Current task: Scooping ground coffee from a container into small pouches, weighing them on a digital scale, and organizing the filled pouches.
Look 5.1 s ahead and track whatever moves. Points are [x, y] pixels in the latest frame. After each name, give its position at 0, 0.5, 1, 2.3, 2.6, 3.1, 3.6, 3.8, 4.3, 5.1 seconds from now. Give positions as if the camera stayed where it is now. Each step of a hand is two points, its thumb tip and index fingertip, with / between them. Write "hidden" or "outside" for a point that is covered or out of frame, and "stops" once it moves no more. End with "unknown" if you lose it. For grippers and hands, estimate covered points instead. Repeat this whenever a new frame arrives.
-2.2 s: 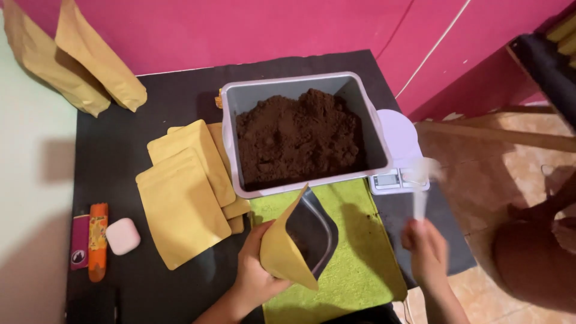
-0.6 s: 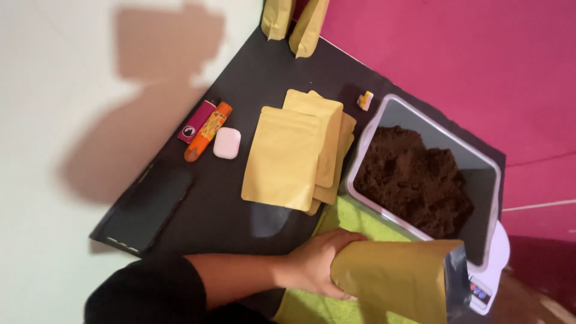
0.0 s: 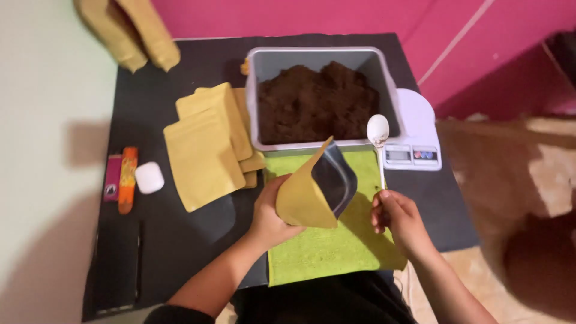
open kraft coffee pouch: [314, 189] [299, 179] [303, 173] [297, 187] [294, 209] [280, 199] [296, 183] [300, 174] [291, 171] [319, 226]
white plastic spoon: [380, 153] [373, 169] [367, 165] [498, 146] [403, 124] [400, 218] [357, 171] [345, 158] [350, 110] [322, 102]
left hand: [308, 219]/[289, 177] [297, 208]/[277, 170] [299, 207]/[277, 170] [291, 200]/[262, 169] [279, 196]/[258, 171] [263, 172]/[249, 158] [276, 189]/[255, 165] [280, 198]/[258, 167] [277, 201]/[254, 166] [307, 245]/[301, 196]
right hand: [390, 198]/[384, 205] [386, 207]/[378, 227] [378, 203]/[372, 221] [493, 191]/[485, 180] [453, 142]/[446, 143] [427, 127]/[421, 107] [329, 179]/[326, 179] [349, 147]/[340, 146] [378, 76]/[370, 79] [367, 205]/[355, 202]

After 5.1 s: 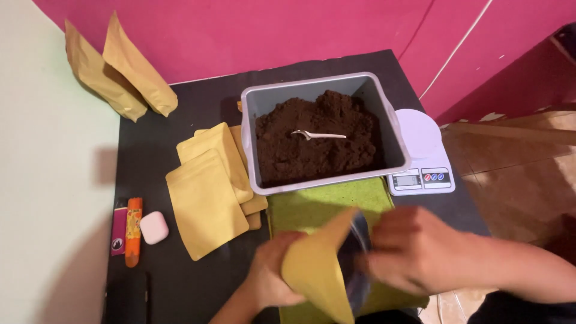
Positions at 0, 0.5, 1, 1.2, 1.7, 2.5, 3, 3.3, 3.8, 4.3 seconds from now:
open kraft coffee pouch: [326, 265] [486, 127] [457, 96] stops
left hand: [314, 289]/[303, 235] [298, 285]/[290, 230] [299, 262]/[287, 229] [310, 253]/[300, 246] [309, 246]/[299, 244] [316, 256]/[306, 254] [316, 257]/[306, 258] [316, 262]/[308, 259] [312, 259]/[309, 244] [310, 257]/[307, 243]
right hand: [366, 260]/[354, 254] [519, 126]/[520, 125] [548, 85]/[557, 77] [473, 177]/[489, 168] [427, 226]/[433, 230] [401, 207]/[399, 203] [392, 210]/[399, 209] [538, 89]/[541, 101] [513, 31]/[524, 47] [513, 41]/[520, 45]

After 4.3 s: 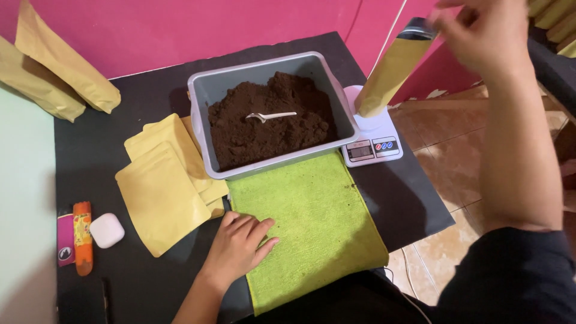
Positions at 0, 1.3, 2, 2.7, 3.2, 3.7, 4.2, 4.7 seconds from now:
open kraft coffee pouch: [392, 69] [314, 229] [336, 272] [340, 283] [327, 265] [326, 248] [315, 218] [315, 216]
left hand: [276, 238]/[271, 225] [320, 282]/[299, 237] [304, 269]/[308, 236] [304, 264]/[309, 244] [308, 274]/[309, 250] [324, 279]/[306, 255] [130, 303]/outside [323, 272]/[295, 242]
right hand: [434, 15]/[440, 18] [328, 285]/[311, 235] [320, 262]/[307, 250] [314, 258]/[305, 248] [321, 271]/[316, 261] [323, 277]/[320, 256] [317, 258]/[319, 241] [314, 271]/[311, 240]

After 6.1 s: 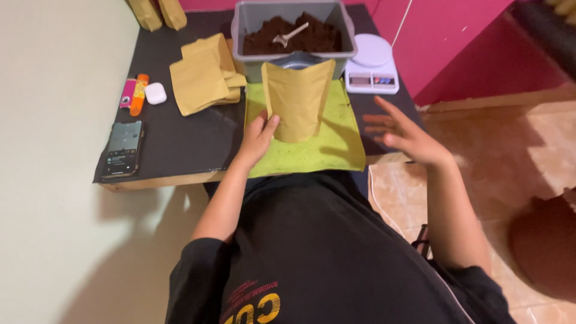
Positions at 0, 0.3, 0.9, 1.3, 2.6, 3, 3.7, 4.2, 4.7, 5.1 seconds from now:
open kraft coffee pouch: [298, 99] [295, 100] [295, 103] [292, 95] [308, 84] outside [303, 17] [295, 88] outside [306, 73]
left hand: [283, 113]/[274, 111] [274, 116]/[280, 111] [282, 124]/[274, 101] [289, 102]/[284, 100] [315, 102]/[294, 74] outside [319, 31]/[297, 27] [309, 107]/[283, 93] outside [277, 83]/[271, 84]
right hand: [381, 141]/[375, 99] [440, 160]/[438, 117] [413, 154]/[411, 117] [308, 101]/[303, 100] [302, 107]/[308, 82] [319, 32]/[318, 19] [305, 47]/[305, 33] [292, 116]/[297, 98] outside [332, 81]/[325, 76]

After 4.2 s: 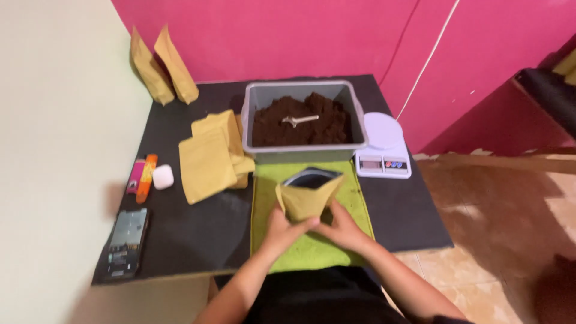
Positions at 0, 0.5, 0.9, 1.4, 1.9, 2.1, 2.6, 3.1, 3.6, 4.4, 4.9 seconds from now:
open kraft coffee pouch: [308, 193] [414, 81] [320, 177] [329, 100] [334, 204] [330, 196] [333, 198] [362, 155] [333, 183] [381, 117] [322, 205]
left hand: [323, 221]/[295, 193] [338, 136]/[343, 74] [290, 198]/[283, 183] [340, 127]/[318, 111] [318, 240]/[307, 206] [325, 232]/[310, 207] [308, 240]/[302, 202] [327, 201]/[318, 151] [313, 234]/[309, 195] [338, 177]/[322, 129] [324, 238]/[310, 205]
right hand: [305, 226]/[310, 203] [413, 123]/[389, 79] [347, 187]/[338, 175] [334, 125]/[335, 105] [327, 237]/[324, 207] [321, 228]/[320, 203] [318, 236]/[318, 208] [344, 191]/[350, 141] [317, 228]/[317, 189] [334, 172]/[343, 125] [311, 236]/[308, 199]

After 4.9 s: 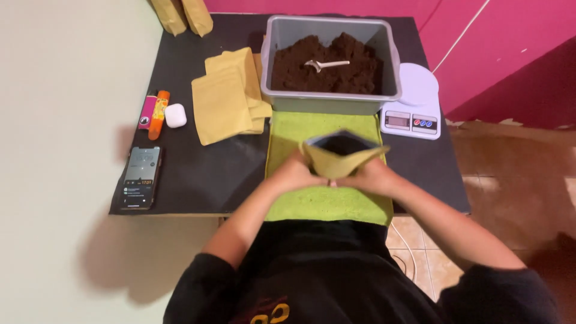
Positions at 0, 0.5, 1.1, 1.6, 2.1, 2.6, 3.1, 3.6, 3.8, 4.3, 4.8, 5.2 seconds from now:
open kraft coffee pouch: [342, 156] [334, 145] [375, 122] [336, 191] [345, 204] [340, 192] [349, 161] [383, 104] [335, 157] [369, 99] [400, 54] [333, 153]
left hand: [340, 189]/[328, 155] [333, 185]/[315, 155] [369, 174]/[349, 134] [321, 197]/[321, 167] [318, 185]/[327, 161] [323, 173]/[324, 153] [329, 185]/[326, 156] [355, 164]/[341, 109] [331, 200]/[310, 170] [359, 149]/[336, 74] [368, 132]/[355, 70] [320, 190]/[311, 160]
right hand: [327, 185]/[327, 148] [339, 185]/[339, 155] [363, 156]/[371, 120] [340, 196]/[338, 174] [341, 187]/[337, 168] [342, 184]/[336, 167] [336, 189]/[340, 175] [355, 160]/[366, 128] [333, 202]/[345, 174] [352, 129]/[360, 112] [359, 126]/[370, 79] [333, 188]/[335, 165]

